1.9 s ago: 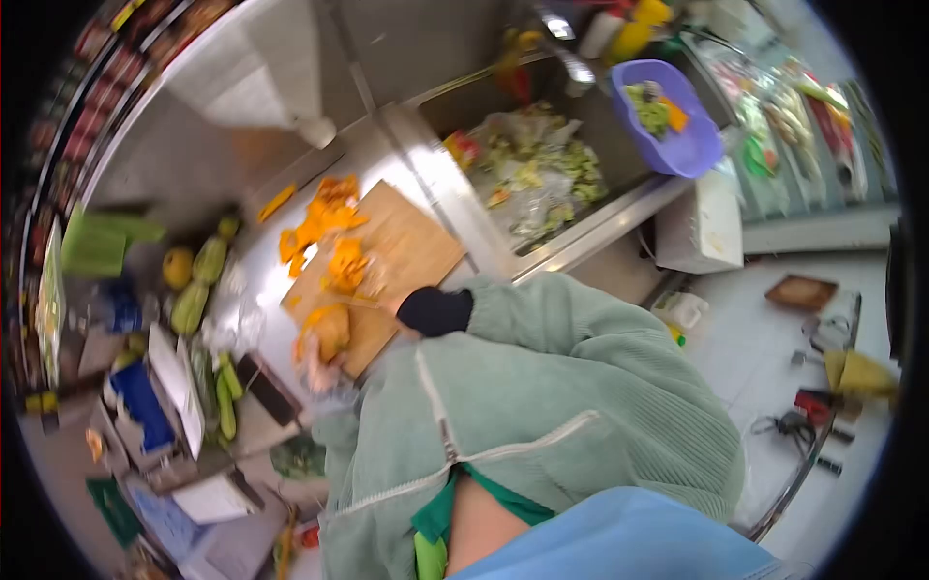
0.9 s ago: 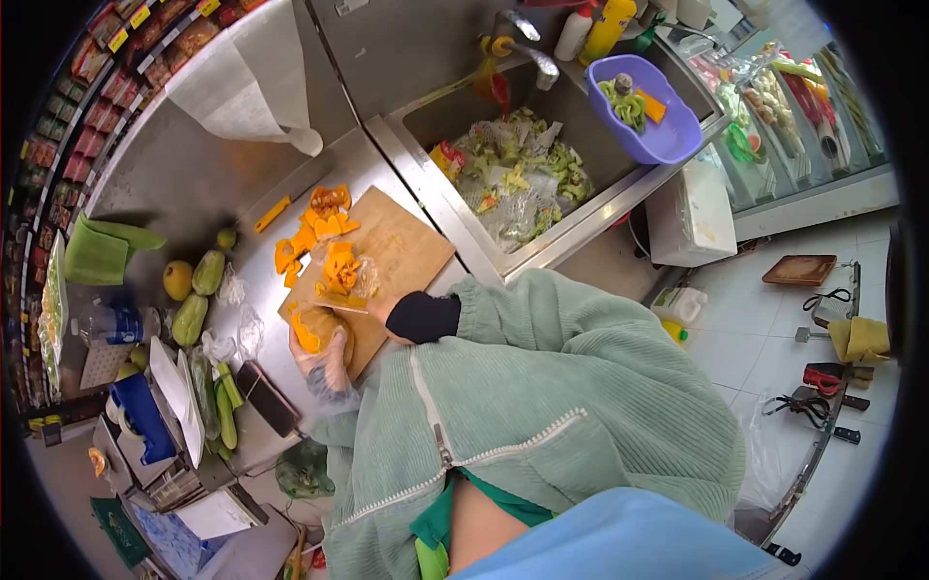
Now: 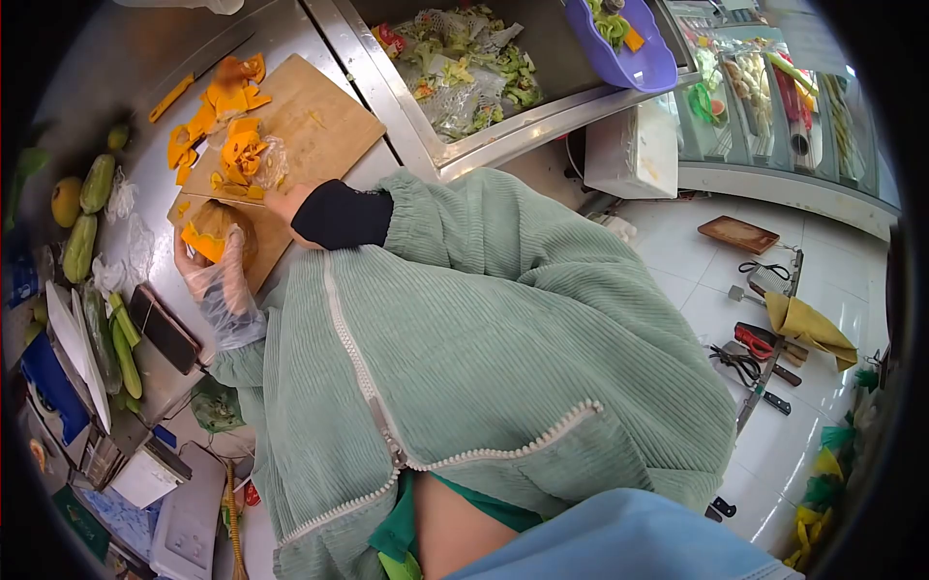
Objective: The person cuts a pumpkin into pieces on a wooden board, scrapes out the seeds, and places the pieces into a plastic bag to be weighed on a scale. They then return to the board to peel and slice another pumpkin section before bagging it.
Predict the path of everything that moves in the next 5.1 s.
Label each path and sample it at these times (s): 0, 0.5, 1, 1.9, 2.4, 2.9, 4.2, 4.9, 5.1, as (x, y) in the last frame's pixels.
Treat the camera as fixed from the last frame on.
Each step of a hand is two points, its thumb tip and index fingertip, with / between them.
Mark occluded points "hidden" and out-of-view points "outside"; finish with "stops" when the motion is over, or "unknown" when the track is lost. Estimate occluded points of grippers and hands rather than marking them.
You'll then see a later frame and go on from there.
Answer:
large kitchen knife: (232, 197) (240, 211) (208, 232) (223, 235) (199, 221) (212, 176) (219, 208) (207, 205) (220, 207)
large pumpkin section: (215, 233) (206, 238) (208, 233) (208, 224) (213, 219) (233, 201) (199, 237) stops
left hand: (236, 228)/(187, 224) (232, 223)/(189, 222) (231, 226)/(186, 234) (241, 226)/(228, 219) (239, 212)/(204, 208) (255, 217)/(216, 212) (231, 233)/(184, 239) (233, 222)/(189, 235) (229, 229)/(189, 235)
right hand: (299, 229)/(285, 208) (291, 226)/(286, 213) (292, 233)/(260, 218) (281, 233)/(264, 213) (252, 220)/(250, 215) (261, 196)/(252, 180) (287, 216)/(273, 203) (254, 215)/(252, 205) (261, 217)/(256, 203)

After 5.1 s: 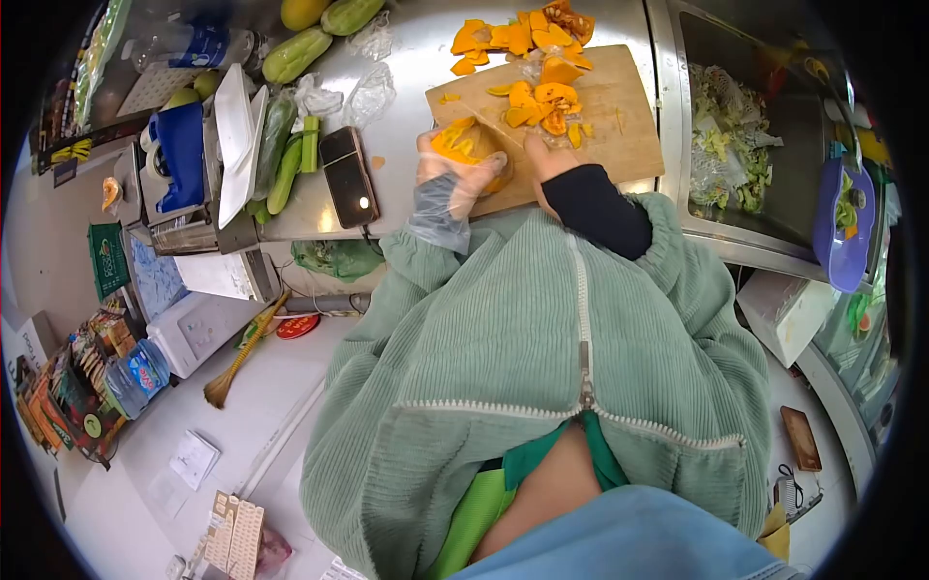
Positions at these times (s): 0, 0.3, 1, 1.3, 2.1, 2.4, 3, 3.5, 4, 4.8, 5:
large kitchen knife: (502, 132) (483, 133) (488, 136) (519, 140) (499, 143) (483, 125) (485, 135) (497, 125) (491, 144) (516, 153) (515, 160)
large pumpkin section: (470, 146) (466, 147) (469, 144) (485, 169) (484, 162) stops
left hand: (503, 159)/(453, 130) (501, 158)/(455, 131) (510, 163)/(470, 124) (489, 172)/(488, 147) (507, 158)/(493, 141) (508, 159)/(496, 142) (507, 166)/(486, 130) (500, 165)/(489, 141) (504, 161)/(486, 140) stops
right hand: (538, 171)/(538, 154) (538, 185)/(534, 167) (555, 182)/(551, 167) (574, 188)/(570, 171) (556, 193)/(554, 183) (531, 166)/(527, 151) (539, 182)/(537, 172) (539, 167)/(537, 152) (545, 193)/(544, 183) (570, 194)/(565, 174) (570, 212)/(568, 196)

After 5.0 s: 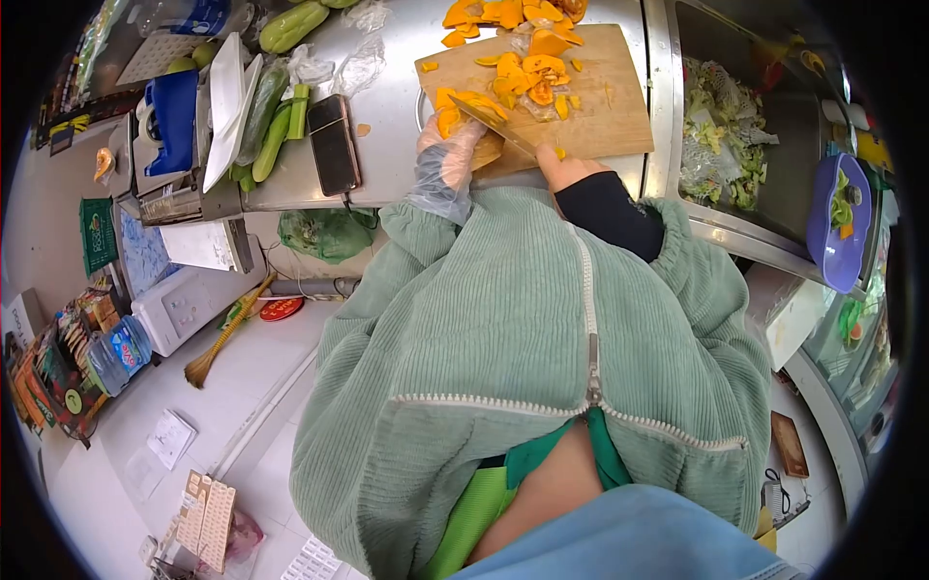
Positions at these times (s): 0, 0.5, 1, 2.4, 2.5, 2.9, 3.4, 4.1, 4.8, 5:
large kitchen knife: (499, 126) (461, 94) (483, 94) (487, 104) (486, 104) (478, 114) (482, 144) (489, 115) (452, 110) (440, 94)
large pumpkin section: (467, 126) (458, 116) (467, 123) (462, 122) (461, 122) (459, 125) (461, 119) (473, 132) (447, 119) (449, 117)
left hand: (483, 119)/(466, 104) (481, 115)/(462, 101) (481, 119)/(459, 103) (468, 117)/(427, 97) (463, 112)/(430, 95) (492, 140)/(454, 99) (492, 137)/(465, 98) (505, 140)/(490, 106) (488, 128)/(462, 95) (492, 123)/(466, 96)
right hand: (554, 180)/(552, 163) (512, 136)/(514, 127) (532, 143)/(530, 128) (538, 151)/(527, 128) (537, 152)/(526, 127) (540, 165)/(537, 150) (544, 185)/(546, 172) (540, 161)/(535, 144) (509, 152)/(513, 142) (491, 134)/(495, 125)

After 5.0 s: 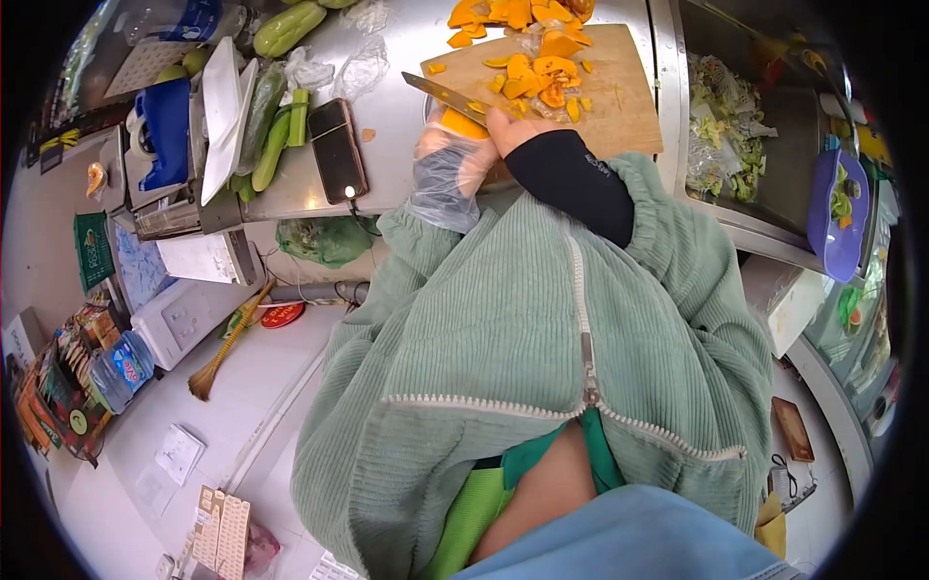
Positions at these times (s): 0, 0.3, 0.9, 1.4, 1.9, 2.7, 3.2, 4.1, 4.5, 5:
large kitchen knife: (453, 99) (491, 116) (493, 111) (486, 103) (485, 97) (499, 111) (498, 96) (485, 122) (460, 96) (480, 95)
large pumpkin section: (464, 123) (469, 126) (476, 125) (476, 123) (486, 123) (478, 129) (470, 122) (466, 123) (467, 121) (478, 124)
left hand: (510, 130)/(482, 100) (513, 126)/(490, 104) (503, 140)/(484, 109) (500, 132)/(480, 106) (512, 142)/(486, 103) (486, 142)/(469, 118) (491, 134)/(466, 107) (505, 125)/(478, 99) (497, 127)/(467, 101) (494, 127)/(468, 102)
right hand: (507, 140)/(510, 130) (538, 154)/(539, 145) (561, 166)/(552, 143) (546, 149)/(542, 135) (526, 143)/(523, 122) (556, 154)/(553, 145) (551, 132)/(546, 120) (549, 162)/(547, 153) (520, 131)/(515, 123) (528, 133)/(524, 121)

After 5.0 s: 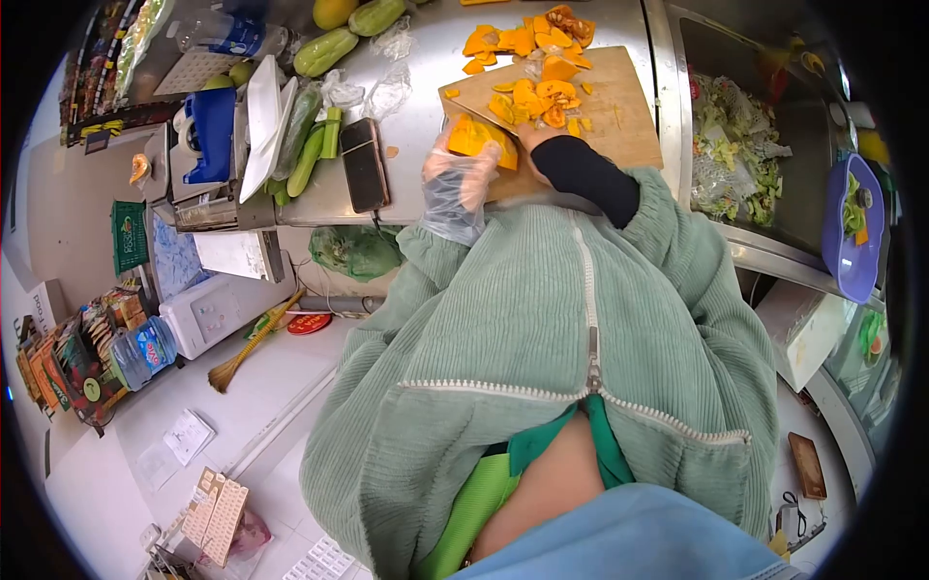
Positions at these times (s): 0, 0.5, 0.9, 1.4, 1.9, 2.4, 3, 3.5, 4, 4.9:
large kitchen knife: (488, 117) (500, 139) (480, 124) (496, 121) (493, 132) (499, 122) (506, 150) (488, 129) (507, 132) (520, 121)
left hand: (494, 144)/(473, 122) (491, 141)/(471, 125) (496, 134)/(470, 115) (487, 141)/(459, 122) (482, 142)/(459, 127) (472, 145)/(460, 135) (513, 158)/(464, 136) (514, 151)/(468, 137) (523, 157)/(480, 139) (483, 154)/(454, 142)
right hand: (531, 151)/(529, 141) (558, 172)/(555, 162) (534, 154)/(533, 148) (550, 153)/(546, 145) (540, 164)/(540, 159) (551, 160)/(547, 145) (569, 191)/(570, 182) (541, 169)/(542, 161) (553, 176)/(556, 167) (559, 161)/(565, 153)

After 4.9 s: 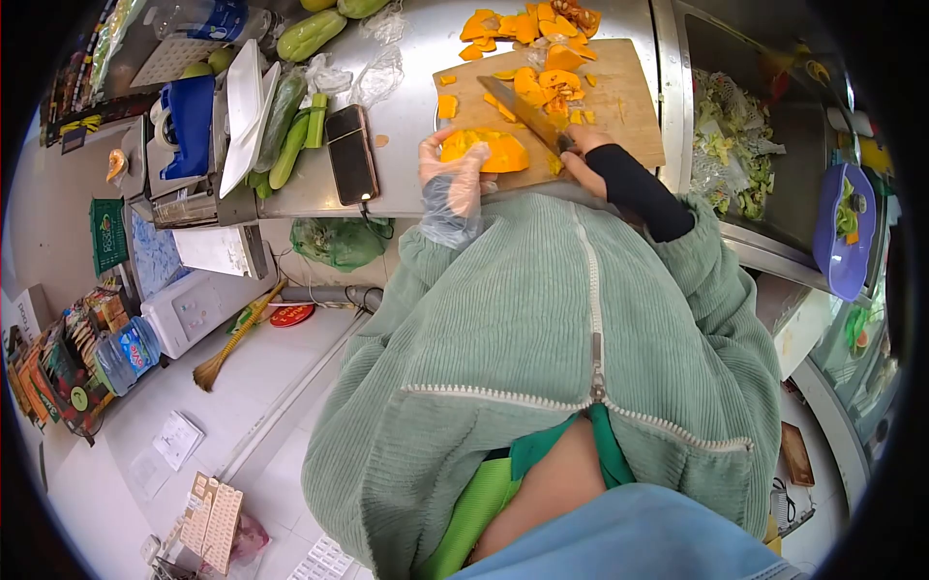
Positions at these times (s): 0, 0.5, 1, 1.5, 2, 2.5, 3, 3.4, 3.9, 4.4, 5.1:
large kitchen knife: (523, 112) (487, 146) (491, 121) (493, 134) (506, 131) (497, 117) (492, 141) (479, 125) (470, 115) (503, 132) (489, 142)
large pumpkin section: (485, 151) (466, 155) (473, 155) (472, 152) (477, 154) (479, 152) (468, 137) (463, 134) (464, 135) (464, 137) (474, 160)
left hand: (484, 145)/(451, 132) (476, 151)/(444, 139) (471, 153)/(442, 139) (480, 149)/(446, 137) (477, 154)/(446, 141) (479, 151)/(449, 136) (493, 142)/(452, 124) (499, 135)/(462, 117) (493, 143)/(458, 118) (497, 142)/(477, 116) (473, 140)/(485, 146)
right hand: (563, 155)/(568, 146) (545, 185)/(547, 178) (534, 154)/(536, 147) (542, 178)/(545, 169) (551, 176)/(553, 163) (539, 159)/(543, 152) (557, 177)/(556, 168) (536, 168)/(538, 158) (523, 152)/(524, 140) (556, 173)/(556, 162) (547, 182)/(548, 174)

